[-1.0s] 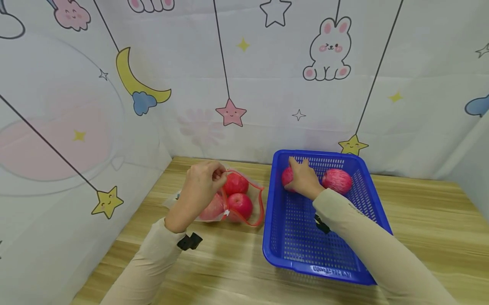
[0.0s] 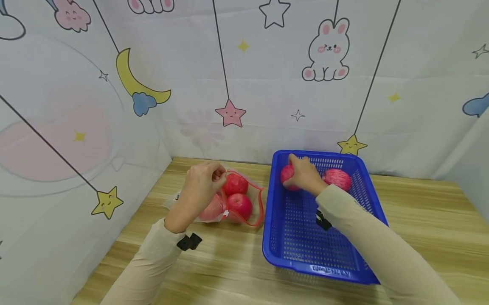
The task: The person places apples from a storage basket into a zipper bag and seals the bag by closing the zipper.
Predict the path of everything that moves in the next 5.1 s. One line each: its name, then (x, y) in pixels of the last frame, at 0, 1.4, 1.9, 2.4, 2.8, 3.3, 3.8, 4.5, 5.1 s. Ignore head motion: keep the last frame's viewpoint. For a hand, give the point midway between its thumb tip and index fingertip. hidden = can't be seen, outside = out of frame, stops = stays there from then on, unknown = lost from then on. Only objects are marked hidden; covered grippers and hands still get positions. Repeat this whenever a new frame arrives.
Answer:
red apple: (290, 176) (293, 168) (286, 164) (275, 167) (263, 172) (251, 182) (243, 189) (236, 189) (232, 189)
right hand: (282, 174) (285, 166) (279, 161) (268, 163) (257, 169) (245, 178) (238, 185) (233, 185) (245, 185)

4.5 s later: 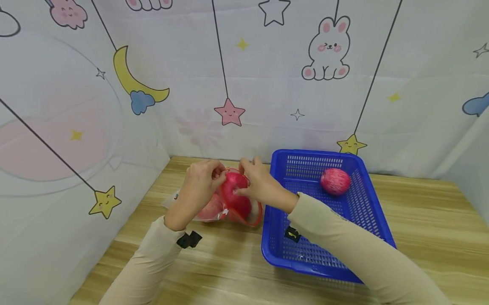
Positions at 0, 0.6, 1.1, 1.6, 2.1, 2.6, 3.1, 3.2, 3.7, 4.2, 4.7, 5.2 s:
red apple: (335, 181) (335, 181) (335, 181) (335, 181) (335, 181) (335, 181) (332, 183) (332, 184) (332, 186) (330, 186) (328, 185) (322, 179)
right hand: (233, 184) (245, 185) (273, 173) (299, 169) (318, 175) (327, 180) unknown

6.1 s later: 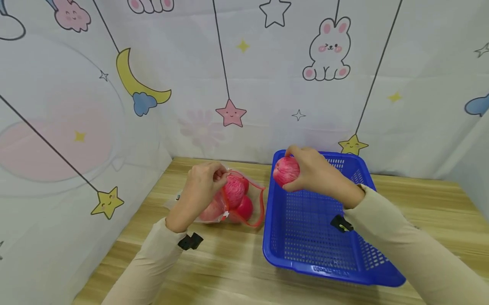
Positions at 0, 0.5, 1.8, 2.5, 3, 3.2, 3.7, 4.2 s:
red apple: (287, 172) (261, 183) (239, 189) stops
right hand: (279, 172) (255, 182) (234, 189) (236, 192) (236, 191) (234, 189) (237, 187) (258, 184)

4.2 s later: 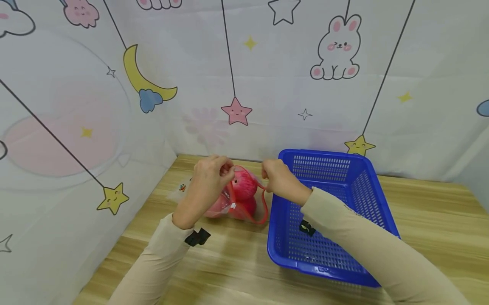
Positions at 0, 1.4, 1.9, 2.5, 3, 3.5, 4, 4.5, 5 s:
red apple: (243, 186) (243, 186) (243, 186) (243, 186) (239, 178) (239, 175) (242, 178) (241, 178) (234, 175)
left hand: (228, 168) (229, 187) (224, 213) (215, 210) (206, 205) (187, 196) (177, 193) (168, 187) (160, 182)
right hand: (263, 183) (259, 187) (258, 187) (260, 183) (262, 173) (264, 163) (266, 156) (265, 154) (251, 147)

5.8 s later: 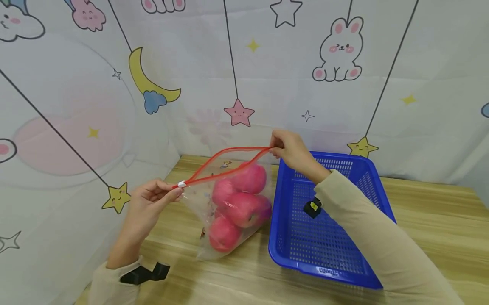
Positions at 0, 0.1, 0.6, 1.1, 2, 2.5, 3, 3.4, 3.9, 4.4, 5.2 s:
clear bag with red zipper: (230, 202) (231, 203) (232, 206) (233, 207) (231, 211) stops
left hand: (176, 191) (178, 192) (180, 197) (181, 202) stops
right hand: (267, 150) (267, 151) (270, 155) (272, 159) (224, 168) (195, 190) (190, 197) stops

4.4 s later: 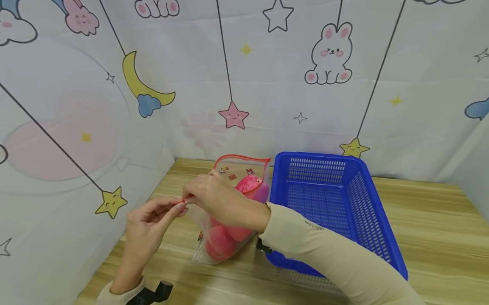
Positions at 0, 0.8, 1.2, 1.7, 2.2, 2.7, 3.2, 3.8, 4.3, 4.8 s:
right hand: (183, 202) (186, 202) (189, 200) (190, 200) (191, 200) (192, 200) (195, 199) (199, 198) (202, 197) (206, 196)

